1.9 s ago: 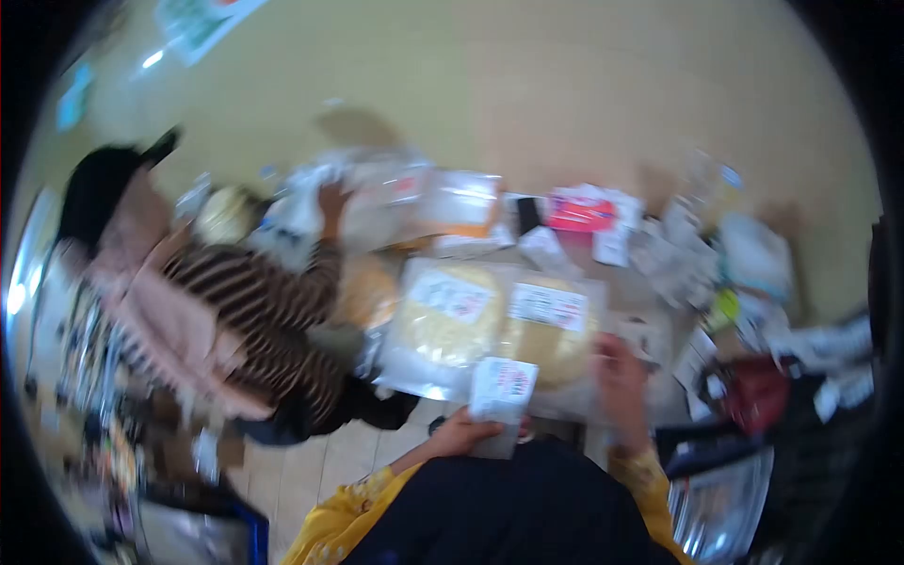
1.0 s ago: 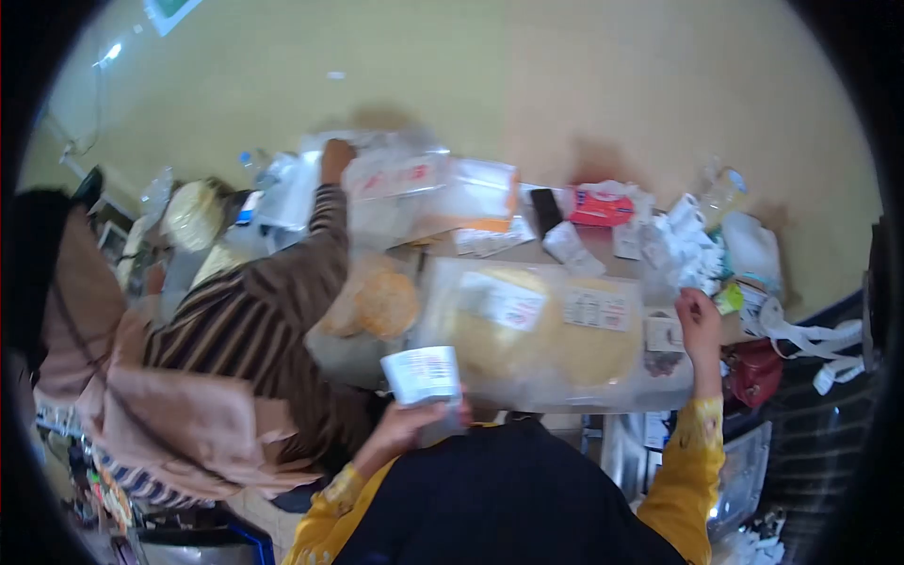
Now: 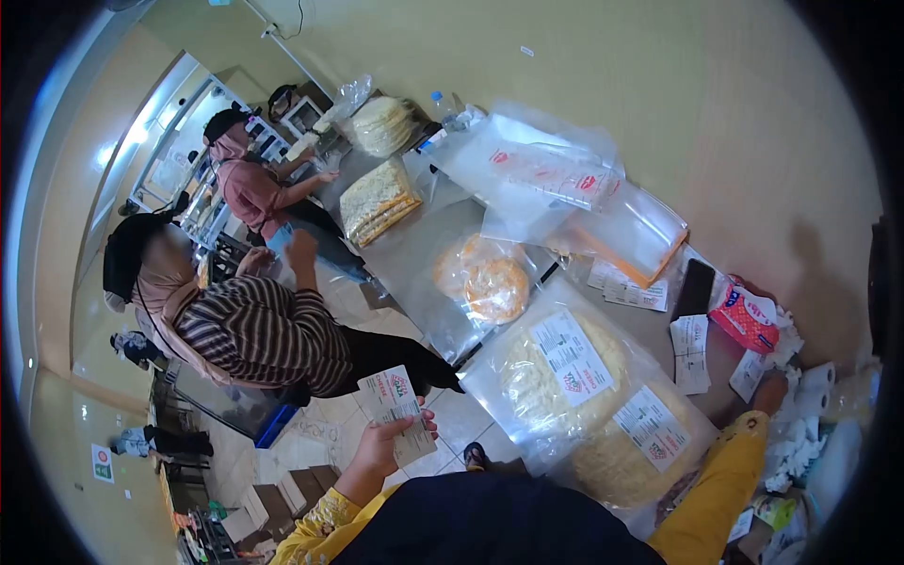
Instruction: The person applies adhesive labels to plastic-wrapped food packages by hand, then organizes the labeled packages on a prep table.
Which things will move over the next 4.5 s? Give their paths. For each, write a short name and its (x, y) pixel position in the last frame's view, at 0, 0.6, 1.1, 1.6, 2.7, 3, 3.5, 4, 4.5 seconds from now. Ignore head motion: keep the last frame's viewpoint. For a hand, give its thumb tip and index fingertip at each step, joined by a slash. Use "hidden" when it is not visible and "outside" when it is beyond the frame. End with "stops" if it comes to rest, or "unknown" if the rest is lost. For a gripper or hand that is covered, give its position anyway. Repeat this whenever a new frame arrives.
thin stack of printed labels: (395, 414) (443, 384) (445, 351) (424, 367) (770, 412) stops
black smartphone: (694, 290) (694, 290) (694, 290) (694, 290) (694, 290) (702, 286) (701, 287) (686, 330) (682, 329)
left hand: (413, 421)/(422, 401) (413, 394)/(427, 379) (360, 352)/(375, 347) (357, 378)/(369, 370) (423, 404)/(440, 387) (409, 409)/(420, 389) (422, 403)/(431, 388) (435, 401)/(444, 386) (437, 403)/(445, 390)
right hand: (770, 375)/(776, 376) (806, 346)/(808, 337) (355, 349)/(367, 315) (348, 371)/(357, 367) (707, 315)/(719, 305) (676, 336)/(693, 304) (679, 319)/(703, 301) (699, 363)/(709, 320) (690, 266)/(689, 249)

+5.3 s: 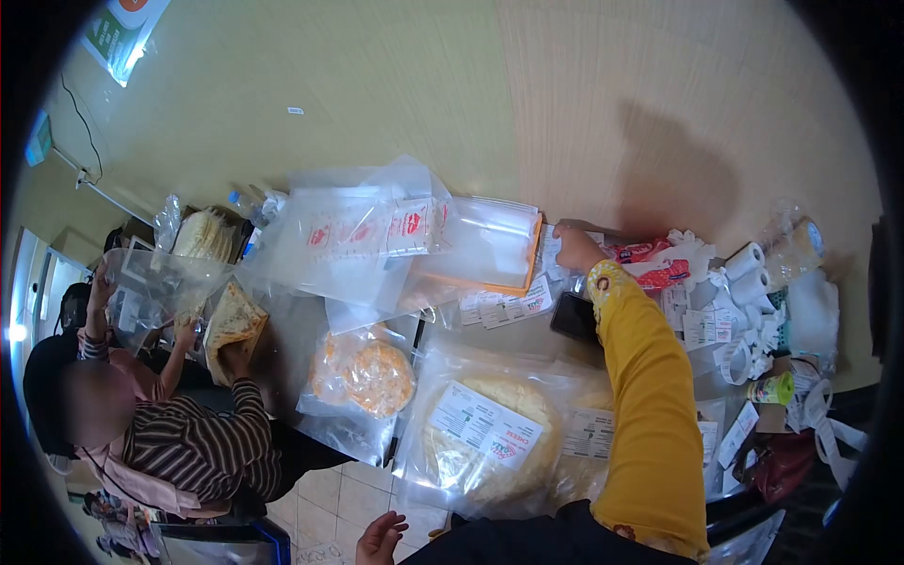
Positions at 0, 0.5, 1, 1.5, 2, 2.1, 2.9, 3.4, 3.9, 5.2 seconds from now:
fanned stack of printed labels: (568, 249) (562, 250) (556, 252) (560, 244) (569, 277) (519, 369) outside (309, 524) (326, 464) (318, 416)
left hand: (396, 532)/(395, 517) (402, 528)/(400, 512) (403, 527)/(401, 514) (401, 531)/(399, 516) (357, 524)/(363, 500) (354, 533)/(355, 500) (318, 563)/(326, 555) (309, 524)/(327, 514) (333, 461)/(350, 456) (326, 410)/(335, 401)
right hand: (562, 251)/(558, 238) (563, 254)/(558, 239) (565, 261)/(565, 245) (570, 244)/(567, 243) (581, 245)/(560, 222) (549, 328)/(529, 284) outside (335, 523)/(336, 517) (347, 471)/(358, 464) (367, 448)/(373, 448)

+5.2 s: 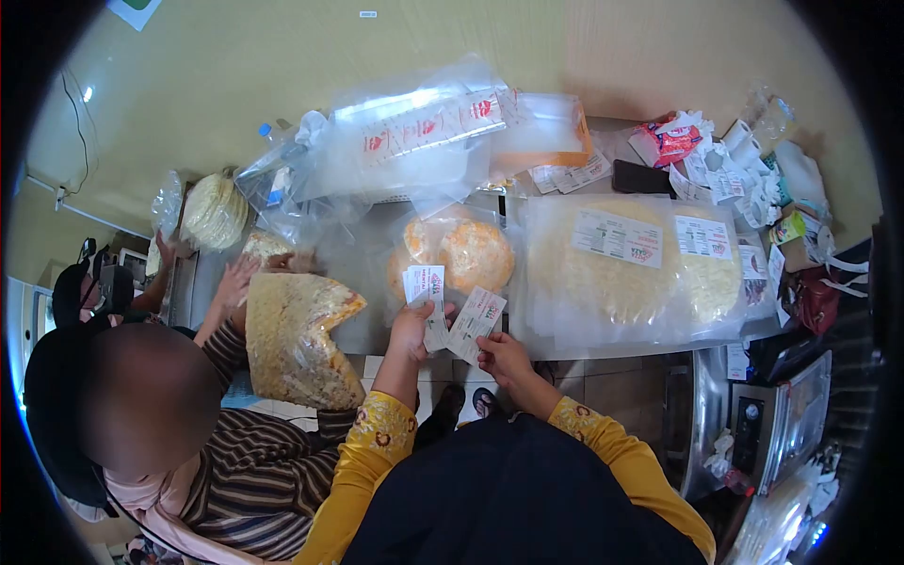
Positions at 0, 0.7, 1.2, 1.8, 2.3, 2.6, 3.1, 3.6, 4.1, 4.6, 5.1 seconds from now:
fanned stack of printed labels: (427, 304) (446, 390) (443, 398) (443, 384) (434, 432) (667, 463) (764, 364) (750, 334) (736, 311) (592, 356) (424, 386)
small bagged orange pizza: (477, 257) (468, 321) (472, 328) (473, 324) (512, 409) (728, 417) (785, 317) (760, 274) (747, 269) (758, 266) (758, 266)
single printed label: (476, 325) (473, 312) (471, 326) (472, 324) (606, 324) (689, 321) (792, 313) (764, 270) (750, 266) (761, 265) (761, 265)
left hand: (429, 301)/(435, 292) (444, 383)/(460, 372) (441, 395)/(456, 386) (443, 391)/(451, 387) (435, 434)/(451, 410) (669, 479)/(683, 459) (772, 368)/(771, 368) (757, 336)/(754, 337) (746, 321)/(744, 306) (613, 361)/(611, 337) (434, 397)/(438, 377)
right hand: (479, 337)/(484, 338) (477, 322)/(476, 325) (506, 373)/(505, 375) (520, 341)/(526, 346) (578, 404)/(565, 407) (788, 454)/(783, 446) (813, 346)/(809, 312) (797, 298)/(783, 267) (784, 294)/(770, 281) (712, 318)/(716, 300) (447, 371)/(449, 364)

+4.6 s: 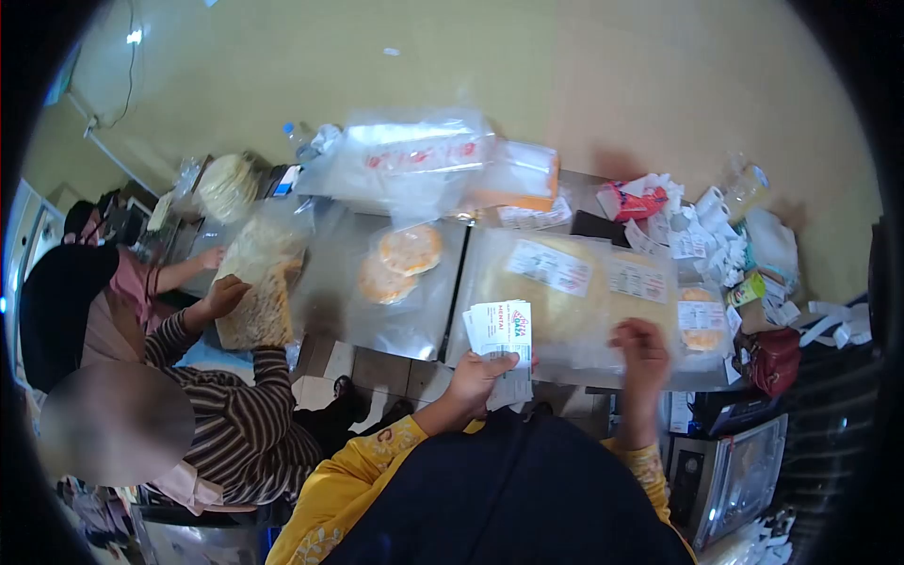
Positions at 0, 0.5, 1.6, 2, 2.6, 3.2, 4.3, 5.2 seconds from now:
fanned stack of printed labels: (501, 350) (364, 359) (369, 300) (371, 300) (369, 340) (354, 338) (568, 425) (688, 367)
small bagged orange pizza: (410, 247) (410, 247) (410, 247) (410, 247) (399, 280) (397, 293) (604, 405) (696, 318)
single printed label: hidden hidden (432, 309) (427, 290) (400, 283) (396, 287) hidden (688, 316)
left hand: (518, 357)/(521, 339) (369, 370)/(377, 356) (374, 294)/(381, 295) (375, 294)/(384, 298) (371, 334)/(381, 335) (352, 329)/(369, 327) (569, 437)/(599, 413) (697, 372)/(691, 367)
right hand: (619, 336)/(625, 321) (384, 349)/(388, 345) (436, 310)/(439, 309) (437, 287)/(436, 289) (408, 286)/(407, 282) (419, 322)/(432, 306) (702, 404)/(651, 384) (722, 315)/(725, 290)

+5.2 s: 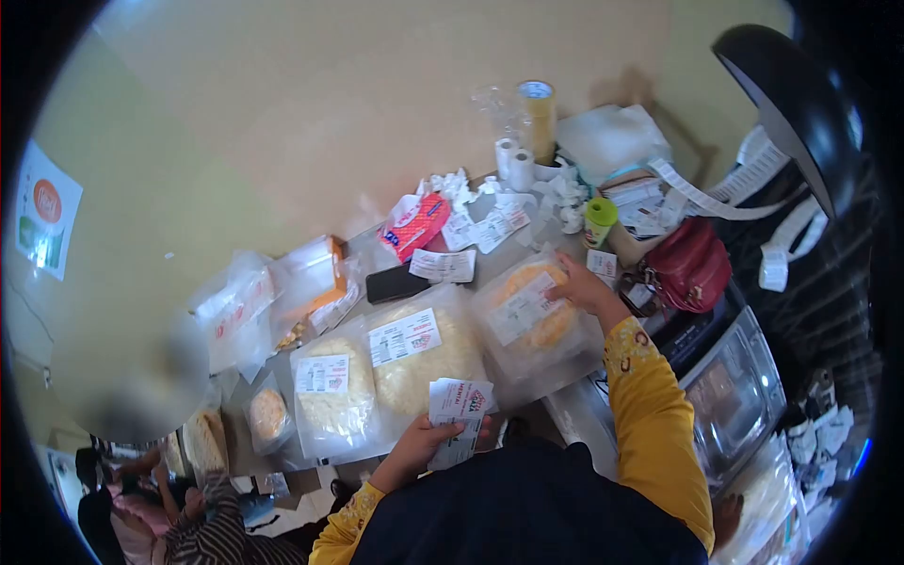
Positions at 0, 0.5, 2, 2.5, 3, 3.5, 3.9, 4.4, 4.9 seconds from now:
fanned stack of printed labels: (458, 420) (389, 420) (258, 457) (256, 469) (263, 481) (276, 492) (282, 478) (239, 483) (293, 492)
small bagged orange pizza: (268, 415) (268, 415) (268, 415) (263, 427) (271, 434) (274, 436) (277, 434) (256, 445) (311, 432)
single printed label: hidden hidden (294, 455) (289, 460) (274, 435) (273, 435) (276, 433) (288, 431) (309, 428)
left hand: (465, 424)/(476, 409) (400, 424)/(407, 408) (257, 454)/(263, 448) (251, 465)/(258, 456) (257, 478)/(265, 468) (274, 489)/(281, 484) (281, 477)/(289, 474) (240, 487)/(247, 478) (290, 499)/(306, 487)
right hand: (546, 296)/(547, 257) (543, 290)/(554, 252) (290, 451)/(294, 453) (286, 463)/(290, 465) (274, 436)/(275, 438) (304, 427)/(307, 423) (293, 426)/(302, 424) (256, 429)/(253, 426) (316, 437)/(284, 413)

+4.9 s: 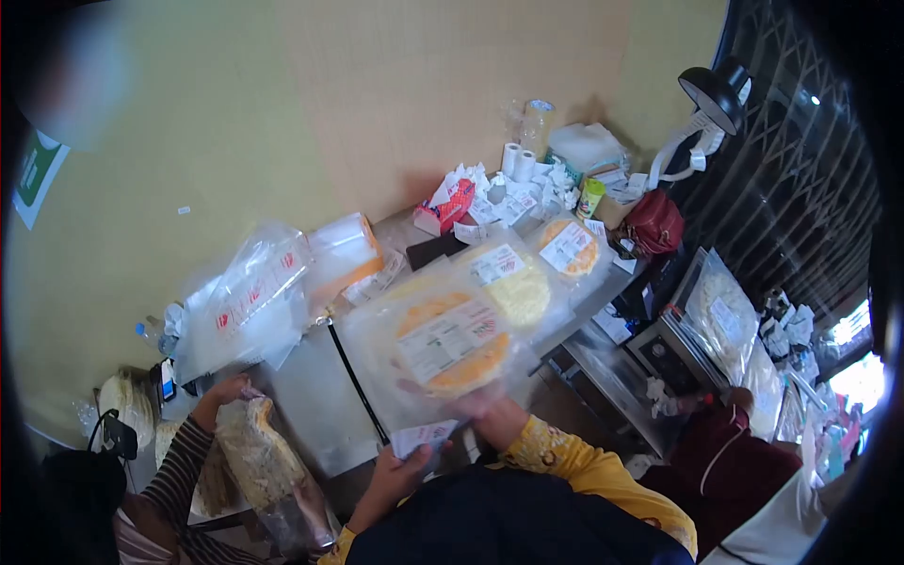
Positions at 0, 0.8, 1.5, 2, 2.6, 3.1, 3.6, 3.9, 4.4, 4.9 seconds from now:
fanned stack of printed labels: (424, 441) (483, 334) (458, 362) (391, 457) (388, 442) (435, 394) (478, 362) (484, 359) (419, 412) (395, 475)
small bagged orange pizza: (452, 342) (579, 242) stops
single printed label: (448, 339) (578, 245) (580, 241) stops
left hand: (430, 446)/(436, 431) (493, 327)/(489, 324) (466, 356)/(462, 344) (397, 454)/(393, 434) (401, 438)/(404, 425) (459, 408)/(453, 393) (502, 378)/(497, 364) (503, 375)/(497, 358) (441, 397)/(431, 383) (421, 471)/(406, 445)
right hand: (482, 324)/(428, 318) (610, 238)/(584, 230) (599, 241)/(603, 238) (601, 238)/(620, 227) (505, 321)/(506, 296) (458, 390)/(452, 378) (483, 349)/(458, 321) (488, 349)/(465, 340) (464, 396)/(445, 382) (427, 467)/(413, 463)

